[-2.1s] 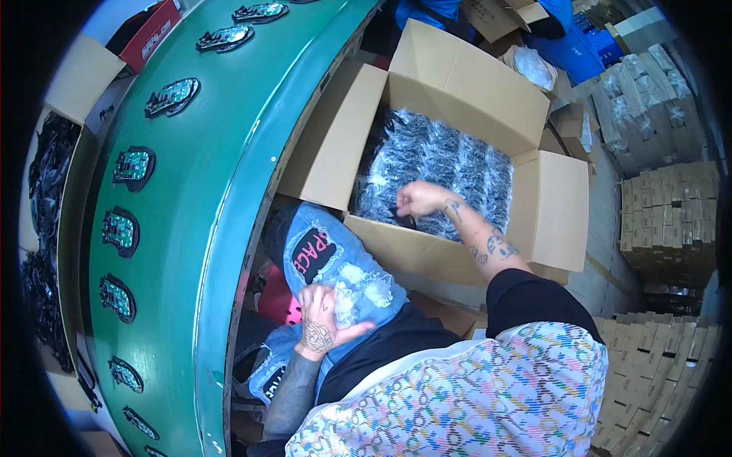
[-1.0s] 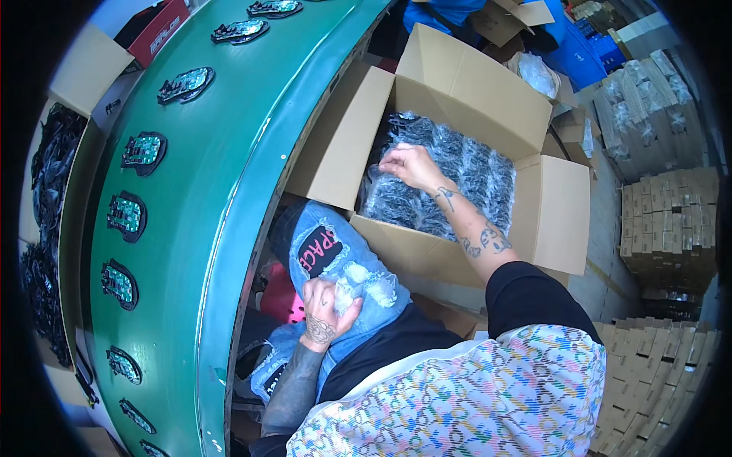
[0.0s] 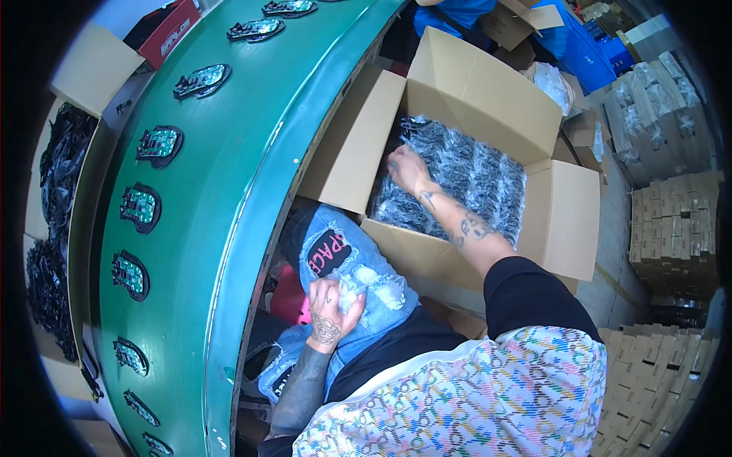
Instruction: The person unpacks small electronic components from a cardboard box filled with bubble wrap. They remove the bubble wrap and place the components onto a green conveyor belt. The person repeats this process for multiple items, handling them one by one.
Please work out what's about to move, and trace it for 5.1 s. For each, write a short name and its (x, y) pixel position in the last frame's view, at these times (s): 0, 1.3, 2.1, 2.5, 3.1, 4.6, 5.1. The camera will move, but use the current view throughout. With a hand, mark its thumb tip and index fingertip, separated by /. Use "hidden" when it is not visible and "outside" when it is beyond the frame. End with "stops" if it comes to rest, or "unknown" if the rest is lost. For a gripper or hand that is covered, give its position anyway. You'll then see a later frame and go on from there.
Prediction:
crumpled wad of clear plastic bags: (348, 295) (348, 291) (352, 289) (361, 293) (351, 298) (348, 312) (350, 313)
clear plastic bag: (392, 179) (392, 182) (402, 170) (374, 240) hidden hidden hidden
left hand: (359, 298)/(342, 286) (360, 296)/(342, 285) (369, 295)/(354, 276) (354, 258)/(359, 249) (360, 298)/(346, 290) (355, 300)/(347, 297) (359, 301)/(351, 296)
right hand: (390, 166)/(390, 162) (375, 208)/(375, 204) (427, 149)/(418, 150) (367, 292)/(370, 282) (414, 133)/(416, 131) (435, 124)/(437, 134) (441, 124)/(441, 136)

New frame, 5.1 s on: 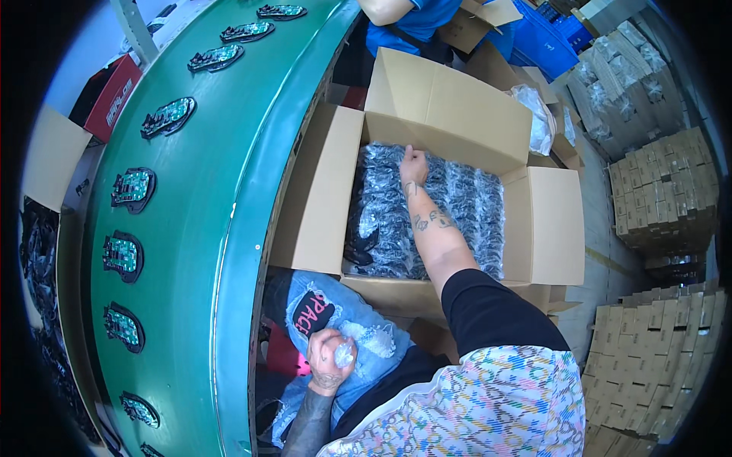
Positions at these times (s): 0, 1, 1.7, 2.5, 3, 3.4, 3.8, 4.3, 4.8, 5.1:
crumpled wad of clear plastic bags: (344, 354) (343, 354) (345, 353) (354, 336) (361, 324) (338, 327) (347, 336) (339, 335) (339, 335) (350, 343)
clear plastic bag: (390, 155) (379, 154) (387, 140) (397, 127) (341, 274) (311, 287) hidden hidden hidden hidden
clear plastic bag: hidden hidden hidden hidden hidden hidden (387, 177) (382, 169) (392, 156) (391, 167)
left hand: (351, 341)/(341, 339) (349, 342)/(339, 341) (353, 342)/(341, 340) (348, 349)/(337, 356) (338, 288)/(346, 276) (318, 299)/(320, 285) (340, 342)/(331, 332) (333, 338)/(326, 332) (337, 336)/(329, 330) (368, 348)/(338, 341)
right hand: (407, 145)/(408, 156) (397, 145)/(401, 158) (398, 128)/(405, 133) (416, 109)/(423, 110) (351, 302)/(352, 302) (332, 299)/(336, 296) (389, 176)/(402, 168) (382, 162)/(390, 163) (402, 144)/(402, 144) (403, 144)/(405, 140)

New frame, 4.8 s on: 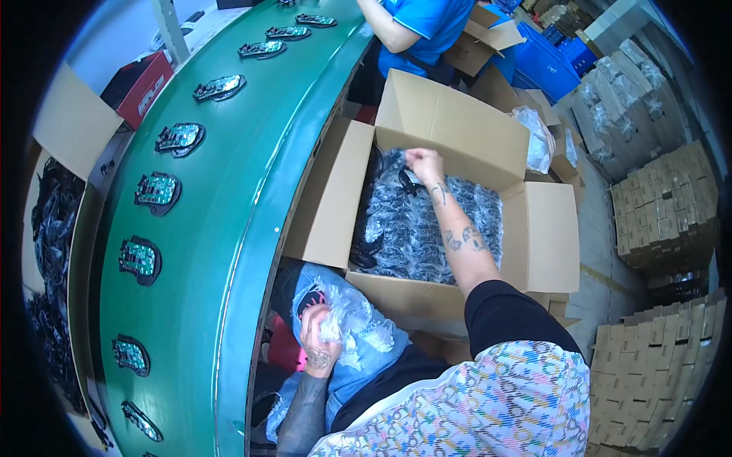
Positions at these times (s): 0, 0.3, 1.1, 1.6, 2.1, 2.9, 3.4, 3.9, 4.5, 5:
crumpled wad of clear plastic bags: (339, 319) (348, 327) (356, 326) (356, 317) (357, 318) (355, 319) (357, 319) (358, 318) (358, 323) (357, 327)
clear plastic bag: (395, 165) (393, 173) (362, 311) hidden hidden hidden hidden hidden hidden hidden
clear plastic bag: hidden hidden (384, 204) (384, 204) (385, 205) (384, 206) (387, 203) (388, 195) (391, 160) (403, 159)
left hand: (336, 321)/(329, 313) (365, 333)/(337, 324) (364, 317)/(349, 301) (353, 316)/(343, 313) (358, 315)/(348, 312) (354, 319)/(345, 315) (359, 320)/(348, 315) (359, 322)/(349, 313) (353, 332)/(348, 316) (366, 329)/(349, 328)
right hand: (404, 154)/(404, 155) (404, 152)/(406, 149) (366, 320)/(361, 315) (398, 174)/(397, 166) (391, 210)/(401, 195) (400, 194)/(400, 198) (402, 198)/(403, 203) (403, 165)/(408, 169) (412, 143)/(417, 149) (436, 137)/(437, 141)

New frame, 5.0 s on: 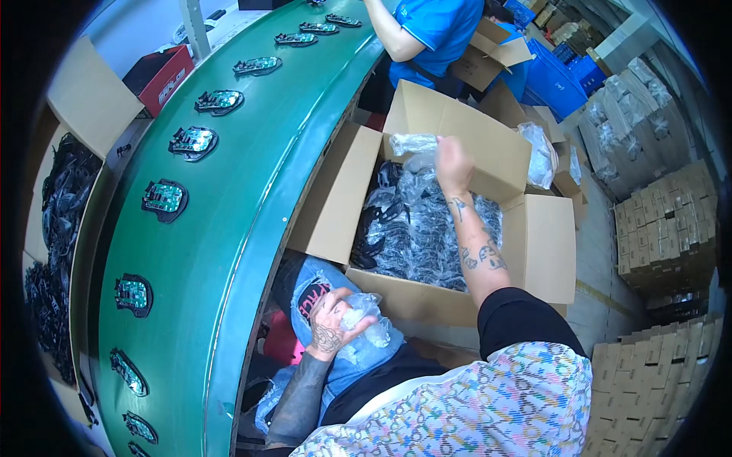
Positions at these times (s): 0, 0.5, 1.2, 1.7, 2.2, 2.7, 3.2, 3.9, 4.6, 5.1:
crumpled wad of clear plastic bags: (359, 311) (359, 312) (354, 322) (355, 322) (354, 322) (358, 324) (354, 320) (381, 303) (361, 310) (357, 297)
clear plastic bag: hidden hidden (382, 199) (389, 190) (383, 173) (411, 186) (380, 194) (406, 165) (357, 298) hidden
left hand: (368, 314)/(351, 311) (365, 312)/(346, 292) (356, 328)/(349, 315) (357, 328)/(347, 315) (354, 327)/(346, 315) (356, 330)/(350, 317) (358, 324)/(352, 315) (382, 311)/(375, 293) (361, 304)/(356, 297) (360, 297)/(352, 291)
right hand: (447, 138)/(448, 142) (447, 158)/(446, 161) (392, 183)/(389, 194) (403, 180)/(402, 176) (396, 156)/(399, 155) (413, 159)/(414, 160) (373, 206)/(383, 209) (419, 145)/(420, 140) (369, 295)/(358, 290) (414, 194)/(416, 183)

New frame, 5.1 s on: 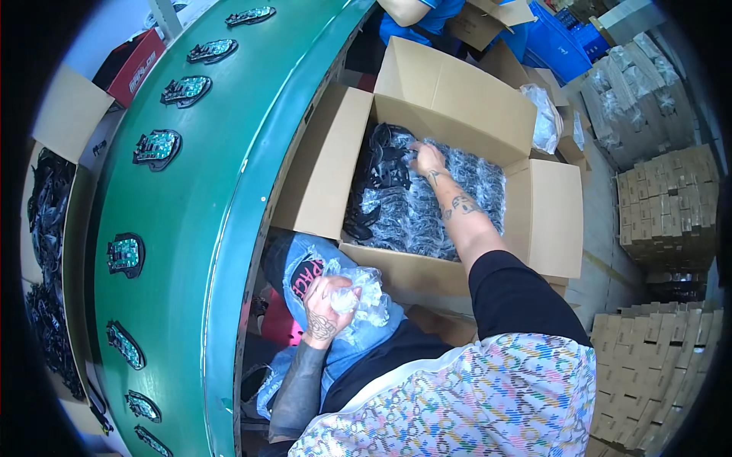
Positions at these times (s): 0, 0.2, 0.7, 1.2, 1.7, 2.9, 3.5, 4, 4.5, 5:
clear plastic bag: (413, 154) (422, 153) (419, 154) (419, 142) (398, 144) (423, 114) (411, 134) (419, 122) (362, 259) hidden
clear plastic bag: hidden hidden hidden hidden hidden hidden hidden hidden (391, 211) (399, 196)
left hand: (356, 291)/(347, 287) (361, 289)/(352, 284) (363, 288)/(353, 282) (361, 289)/(351, 282) (364, 289)/(354, 281) (363, 290)/(352, 282) (361, 291)/(350, 284) (360, 289)/(347, 282) (380, 288)/(347, 247) (352, 293)/(350, 286)
right hand: (414, 161)/(415, 149) (421, 158)/(424, 155) (411, 154)/(416, 150) (425, 123)/(423, 122) (405, 141)/(408, 134) (444, 102)/(440, 101) (404, 118)/(409, 119) (439, 84)/(434, 94) (365, 262)/(367, 263) (410, 210)/(412, 187)

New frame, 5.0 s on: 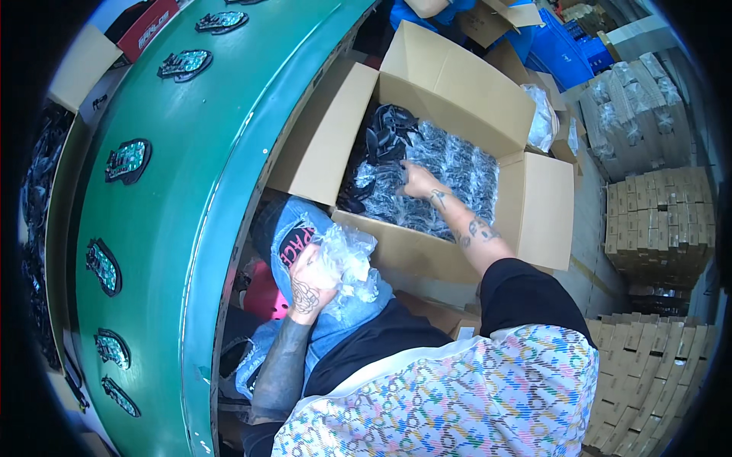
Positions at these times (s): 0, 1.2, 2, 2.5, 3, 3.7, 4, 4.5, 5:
crumpled wad of clear plastic bags: (340, 258) (339, 256) (341, 263) (344, 261) (338, 257) (339, 257) (338, 254) (340, 265) (342, 276)
clear plastic bag: (388, 176) (378, 167) (399, 97) (400, 101) hidden hidden hidden hidden hidden
small whitish plastic bag: hidden hidden (371, 187) (371, 187) (371, 187) (371, 187) (371, 187) (371, 187) (388, 185)
left hand: (338, 262)/(336, 255) (340, 265)/(332, 255) (347, 268)/(332, 254) (349, 264)/(319, 232) (345, 272)/(335, 263) (343, 271)/(331, 263) (343, 273)/(328, 262) (340, 278)/(323, 259) (345, 283)/(330, 275)
right hand: (398, 189)/(402, 167) (392, 150)/(398, 157) (421, 78)/(426, 83) (430, 95)/(430, 100) (362, 157)/(355, 166) (401, 126)/(401, 124) (401, 126)/(401, 124) (414, 131)/(410, 128) (385, 193)/(395, 185)

